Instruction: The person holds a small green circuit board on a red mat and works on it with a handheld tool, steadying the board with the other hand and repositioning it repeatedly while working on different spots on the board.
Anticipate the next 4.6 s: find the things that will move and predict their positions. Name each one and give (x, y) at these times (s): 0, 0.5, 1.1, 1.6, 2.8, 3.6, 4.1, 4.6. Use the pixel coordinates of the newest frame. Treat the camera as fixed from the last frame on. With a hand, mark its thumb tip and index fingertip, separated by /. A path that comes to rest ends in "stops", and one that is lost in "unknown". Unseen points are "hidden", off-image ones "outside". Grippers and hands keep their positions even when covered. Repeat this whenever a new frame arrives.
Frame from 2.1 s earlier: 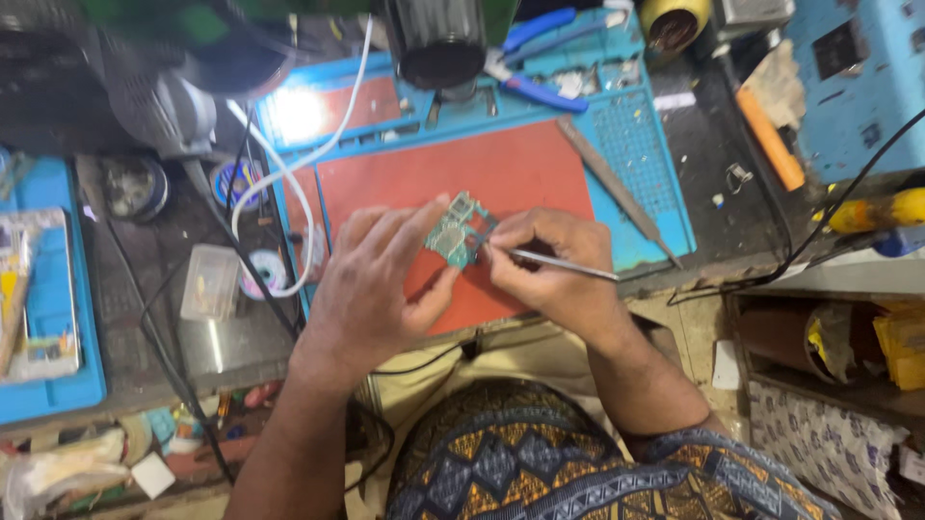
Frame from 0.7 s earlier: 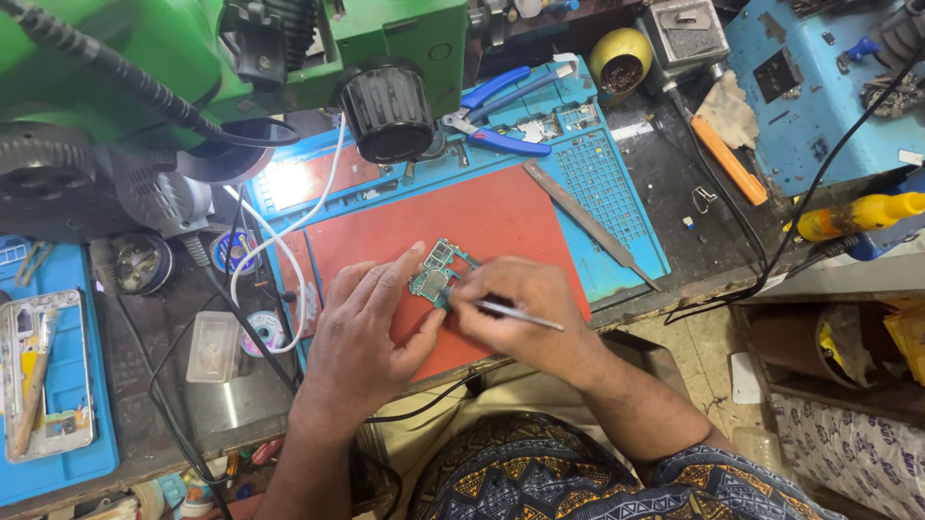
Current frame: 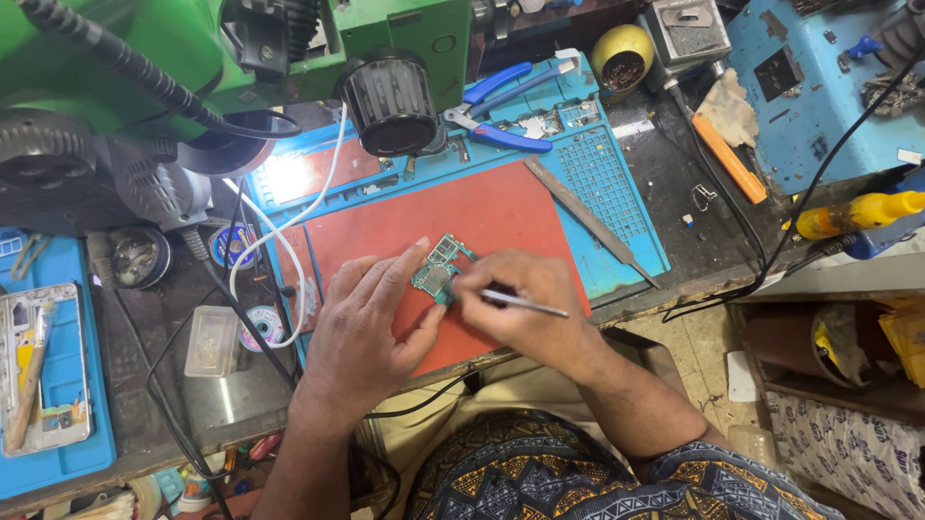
thin metal tweezers: (513, 300) (506, 293) (502, 298) (497, 315) (488, 311) (488, 311) (495, 301) (492, 316)
left hand: (438, 312)/(421, 235) (429, 317)/(410, 242) (429, 313)/(410, 238) (433, 315)/(411, 239) (403, 302)/(400, 243) (408, 295)/(406, 242) (413, 292)/(414, 238) (414, 291)/(414, 237)
right hand: (462, 293)/(462, 279) (455, 291)/(458, 282) (450, 294)/(455, 280) (452, 302)/(455, 287) (443, 297)/(443, 283) (444, 297)/(444, 283) (452, 298)/(452, 281) (452, 295)/(451, 281)

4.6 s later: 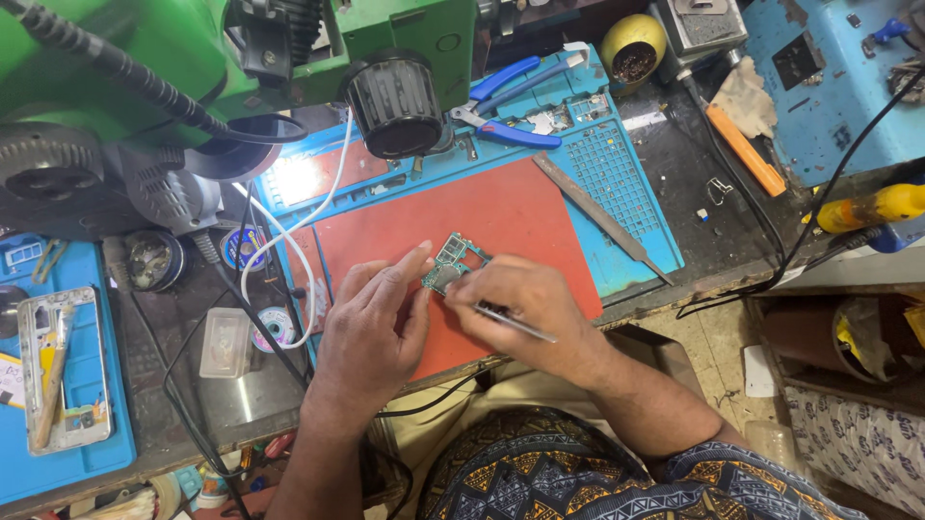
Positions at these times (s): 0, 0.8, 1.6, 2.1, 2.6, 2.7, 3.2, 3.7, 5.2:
thin metal tweezers: (503, 319) (496, 303) (500, 310) (506, 301) (504, 306) (504, 310) (511, 303) (514, 315) (517, 313)

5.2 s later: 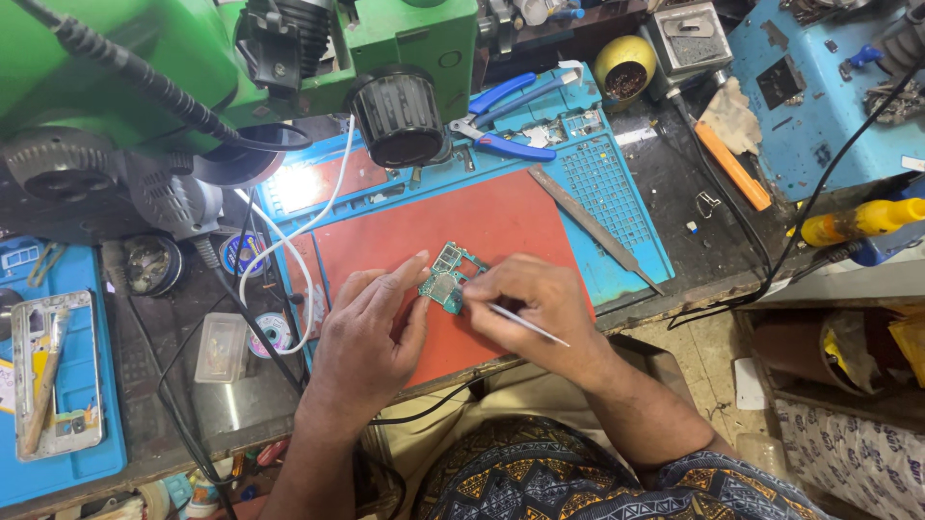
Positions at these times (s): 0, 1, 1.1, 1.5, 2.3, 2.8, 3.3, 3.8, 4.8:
small green circuit board: (448, 277) (434, 280) (434, 279) (434, 277) (435, 273) (435, 273) (440, 283) (430, 290) (428, 284)
thin metal tweezers: (516, 318) (508, 317) (505, 327) (502, 323) (498, 323) (515, 310) (520, 299) (515, 319) (513, 311)
left hand: (425, 304)/(422, 251) (416, 307)/(409, 255) (415, 305)/(408, 253) (414, 304)/(407, 252) (415, 300)/(408, 249) (423, 312)/(412, 255) (440, 322)/(414, 246) (435, 327)/(409, 262) (435, 322)/(408, 263)

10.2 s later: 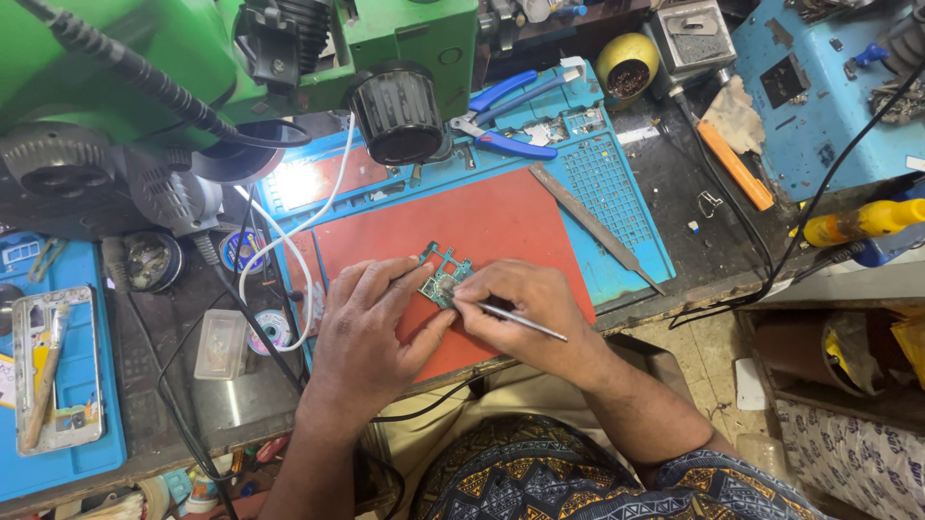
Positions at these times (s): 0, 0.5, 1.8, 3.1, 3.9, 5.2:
small green circuit board: (444, 279) (432, 278) (424, 275) (442, 287) (432, 278) (423, 273)
thin metal tweezers: (510, 316) (506, 310) (494, 303) (527, 300) (513, 303) (502, 292)
left hand: (446, 319)/(429, 266) (440, 316)/(408, 244) (432, 313)/(401, 241) (450, 322)/(423, 243) (437, 318)/(407, 242) (431, 315)/(402, 239)
right hand: (465, 304)/(469, 288) (458, 302)/(459, 287) (448, 297)/(446, 282) (466, 291)/(473, 274) (459, 297)/(462, 286) (450, 290)/(449, 276)

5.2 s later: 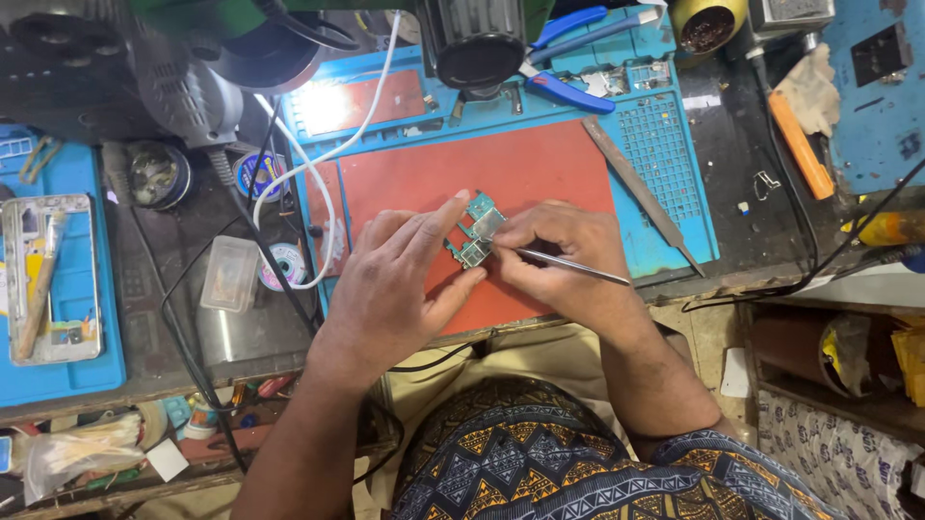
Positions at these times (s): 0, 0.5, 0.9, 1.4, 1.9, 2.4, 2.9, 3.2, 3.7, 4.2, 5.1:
small green circuit board: (476, 231) (468, 232) (480, 230) (487, 235) stops
left hand: (477, 279)/(459, 190) (469, 281)/(453, 192) (480, 278)/(465, 191) (486, 283)/(472, 200) (490, 283)/(477, 199) stops
right hand: (499, 253)/(501, 238) (491, 249)/(493, 236) (500, 253)/(500, 233) (504, 254)/(509, 235) (513, 257)/(516, 237) stops

